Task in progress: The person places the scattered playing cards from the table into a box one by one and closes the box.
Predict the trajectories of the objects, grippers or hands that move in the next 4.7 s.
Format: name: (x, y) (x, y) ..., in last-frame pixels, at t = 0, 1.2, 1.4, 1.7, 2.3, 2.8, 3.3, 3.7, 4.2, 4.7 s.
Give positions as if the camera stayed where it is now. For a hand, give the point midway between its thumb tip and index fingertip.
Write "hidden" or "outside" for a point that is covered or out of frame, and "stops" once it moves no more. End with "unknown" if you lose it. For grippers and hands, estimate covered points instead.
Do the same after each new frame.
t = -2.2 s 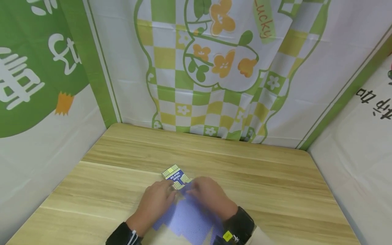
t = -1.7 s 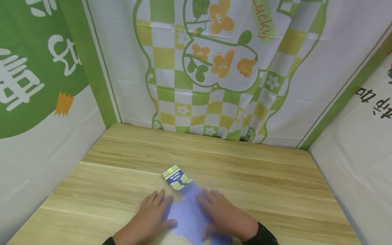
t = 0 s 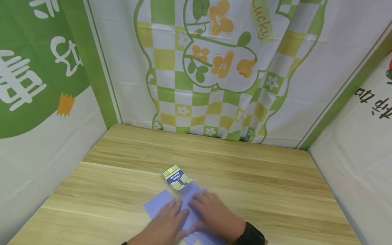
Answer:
right hand: (183, 213) (181, 214) (181, 214) (182, 216) (190, 219) (186, 217) (187, 218) (184, 221) (184, 221) (183, 225)

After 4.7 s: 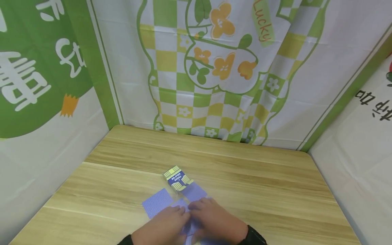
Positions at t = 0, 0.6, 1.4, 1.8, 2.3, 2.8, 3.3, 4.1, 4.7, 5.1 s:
blue-backed playing card: hidden (198, 216) (198, 210) (201, 210) (210, 215) (202, 209) (195, 195) (192, 194) (190, 192) (189, 190)
left hand: (182, 225) (181, 227) (181, 225) (182, 222) (177, 195) (174, 188) (173, 186) (173, 186) (175, 187) (179, 191)
right hand: (184, 225) (188, 218) (191, 210) (195, 196) (201, 199) (203, 198) (199, 191) (196, 191) (192, 188) (188, 187)

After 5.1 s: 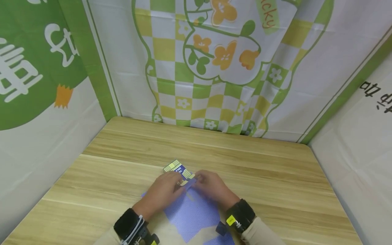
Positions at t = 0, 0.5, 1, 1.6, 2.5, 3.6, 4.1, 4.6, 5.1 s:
blue-backed playing card: hidden (192, 184) (195, 184) (209, 187) (220, 193) stops
left hand: (178, 184) (177, 183) (177, 183) (178, 185) (198, 222) (192, 216) stops
right hand: (187, 180) (188, 178) (193, 183) (211, 183) (206, 216) (194, 219) (197, 217) stops

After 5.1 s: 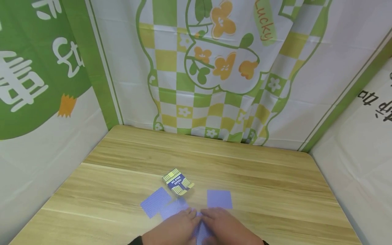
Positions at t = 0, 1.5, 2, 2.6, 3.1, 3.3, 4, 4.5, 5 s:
blue-backed playing card: (202, 228) (199, 216) (201, 210) (201, 204) (193, 199) (192, 197) (189, 195) (186, 192) (184, 189)
left hand: (193, 225) (191, 224) (194, 218) (181, 191) (176, 189) stops
right hand: (197, 224) (191, 214) (198, 205) (201, 197) (194, 191) (193, 189) (185, 192) (185, 188) (184, 187)

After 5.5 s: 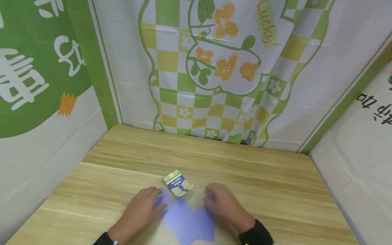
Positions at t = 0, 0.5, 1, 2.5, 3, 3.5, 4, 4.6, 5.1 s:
blue-backed playing card: (211, 198) (216, 198) (211, 201) (198, 205) (199, 209) (200, 209) (199, 210) (201, 212) (207, 219)
blue-backed playing card: (162, 198) (159, 201) (165, 203) (167, 207) (164, 206) (161, 204) stops
blue-backed playing card: (176, 213) (176, 213) (178, 215) hidden (167, 219) (161, 225) stops
blue-backed playing card: (194, 228) (194, 228) (194, 228) (200, 231) (197, 234) (200, 236) stops
left hand: (160, 196) (154, 206) (160, 212) (190, 224) (189, 227) (186, 239) (188, 242) (192, 239) (189, 231)
right hand: (200, 194) (214, 205) (209, 216) (188, 201) (192, 218) (194, 216) (193, 214) (191, 211) (200, 210)

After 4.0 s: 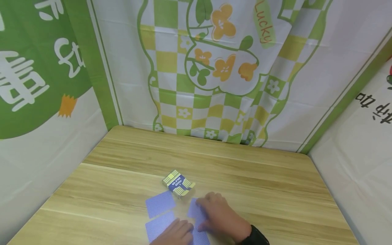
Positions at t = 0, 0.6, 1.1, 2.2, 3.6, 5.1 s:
blue-backed playing card: (197, 209) (199, 211) (204, 217) (197, 202) (191, 200) (185, 195)
left hand: (187, 242) (191, 238) (188, 231) (176, 188) (174, 185) (184, 198)
right hand: (192, 214) (191, 211) (199, 210) (197, 192) (193, 192) (185, 189)

